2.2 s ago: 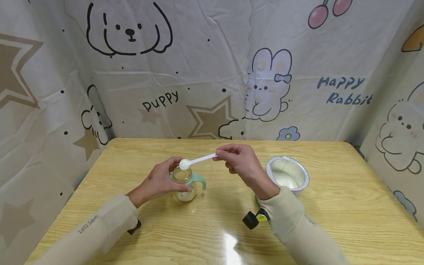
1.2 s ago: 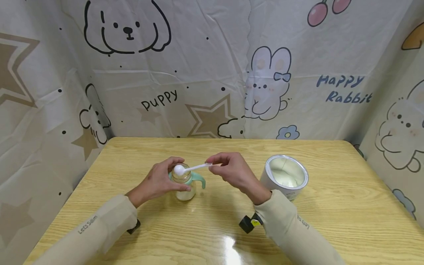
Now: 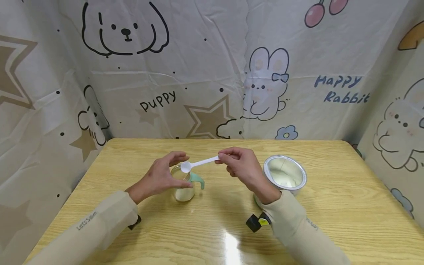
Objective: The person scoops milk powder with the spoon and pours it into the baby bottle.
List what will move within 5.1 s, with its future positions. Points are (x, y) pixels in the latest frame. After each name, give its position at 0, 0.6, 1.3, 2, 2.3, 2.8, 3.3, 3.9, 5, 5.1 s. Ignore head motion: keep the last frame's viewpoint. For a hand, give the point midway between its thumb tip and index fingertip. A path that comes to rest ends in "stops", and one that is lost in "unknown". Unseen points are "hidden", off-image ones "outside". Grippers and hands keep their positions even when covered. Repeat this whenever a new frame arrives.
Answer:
white plastic measuring spoon: (200, 163) (219, 154) (234, 152) (251, 152) (260, 154) (274, 154) (285, 155) (294, 159) (291, 172) (291, 172)
left hand: (190, 168) (199, 164) (213, 161) (227, 161) (233, 163) (244, 166) (251, 168) (261, 170) (276, 175) (276, 175)
right hand: (218, 155) (237, 148) (252, 145) (269, 145) (277, 146) (291, 148) (302, 148) (310, 150) (299, 162) (298, 163)

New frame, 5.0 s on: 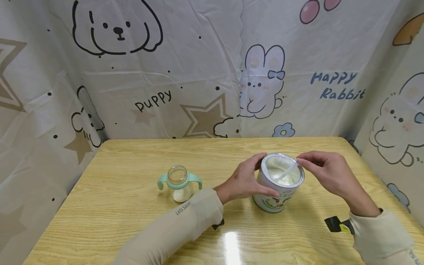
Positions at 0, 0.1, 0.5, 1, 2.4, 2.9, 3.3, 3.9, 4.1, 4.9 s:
white plastic measuring spoon: (289, 170) (289, 170) (288, 176) (286, 168) (294, 166) (295, 161) (294, 158) (286, 154) (283, 153) (266, 150)
left hand: (273, 173) (274, 173) (273, 173) (273, 173) (272, 172) (264, 170) (253, 168) (239, 164) (234, 163) (217, 159)
right hand: (296, 160) (295, 161) (289, 165) (297, 156) (309, 156) (311, 152) (310, 149) (301, 144) (299, 142) (282, 140)

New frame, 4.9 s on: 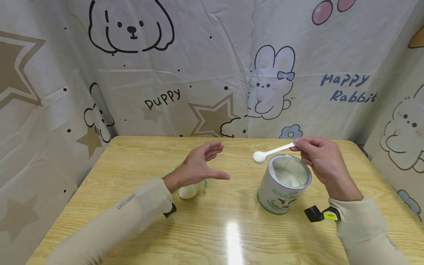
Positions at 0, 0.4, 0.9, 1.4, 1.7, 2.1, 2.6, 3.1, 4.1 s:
white plastic measuring spoon: (274, 151) (264, 149) (252, 148) (238, 148) (229, 149) (220, 150) (208, 153) (200, 156) (194, 164)
left hand: (224, 158) (217, 157) (206, 158) (195, 159) (192, 160) (188, 163) (187, 168) (189, 171) (188, 172)
right hand: (290, 141) (280, 140) (267, 138) (255, 137) (247, 137) (237, 139) (224, 142) (216, 145) (210, 159)

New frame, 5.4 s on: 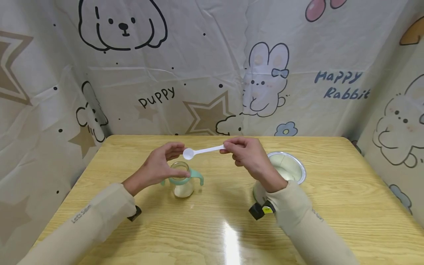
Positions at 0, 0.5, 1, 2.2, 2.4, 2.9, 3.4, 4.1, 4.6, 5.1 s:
white plastic measuring spoon: (204, 150) (217, 147) (231, 145) (268, 148) (276, 149) (291, 153) (292, 163) (290, 167) (294, 178) (289, 170)
left hand: (188, 159) (197, 155) (209, 156) (240, 162) (245, 163) (255, 167) (268, 167) (274, 169) unknown
right hand: (223, 144) (236, 142) (250, 140) (287, 144) (295, 145) (309, 148) (308, 153) (297, 158) (296, 167) (297, 159)

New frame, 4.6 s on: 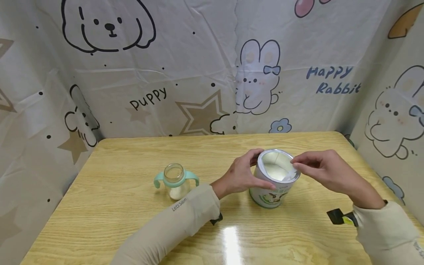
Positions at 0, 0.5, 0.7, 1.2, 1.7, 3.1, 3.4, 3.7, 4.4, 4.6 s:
white plastic measuring spoon: (289, 175) (284, 168) (285, 161) (287, 168) (291, 162) (291, 148) (285, 145) (278, 143) (260, 144) (255, 143)
right hand: (290, 164) (291, 156) (299, 151) (302, 156) (308, 154) (308, 143) (303, 138) (295, 137) (276, 136) (271, 136)

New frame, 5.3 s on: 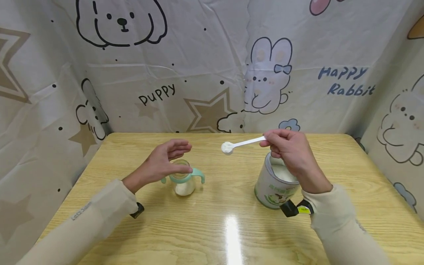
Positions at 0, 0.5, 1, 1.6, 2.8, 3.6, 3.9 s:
white plastic measuring spoon: (244, 143) (229, 145) (214, 149) (196, 156) (194, 165) (207, 155) (221, 152)
left hand: (191, 156) (184, 160) (184, 167) (183, 169) (183, 170) (187, 161) (192, 157)
right hand: (261, 136) (247, 137) (232, 142) (214, 149) (210, 163) (225, 147) (239, 143)

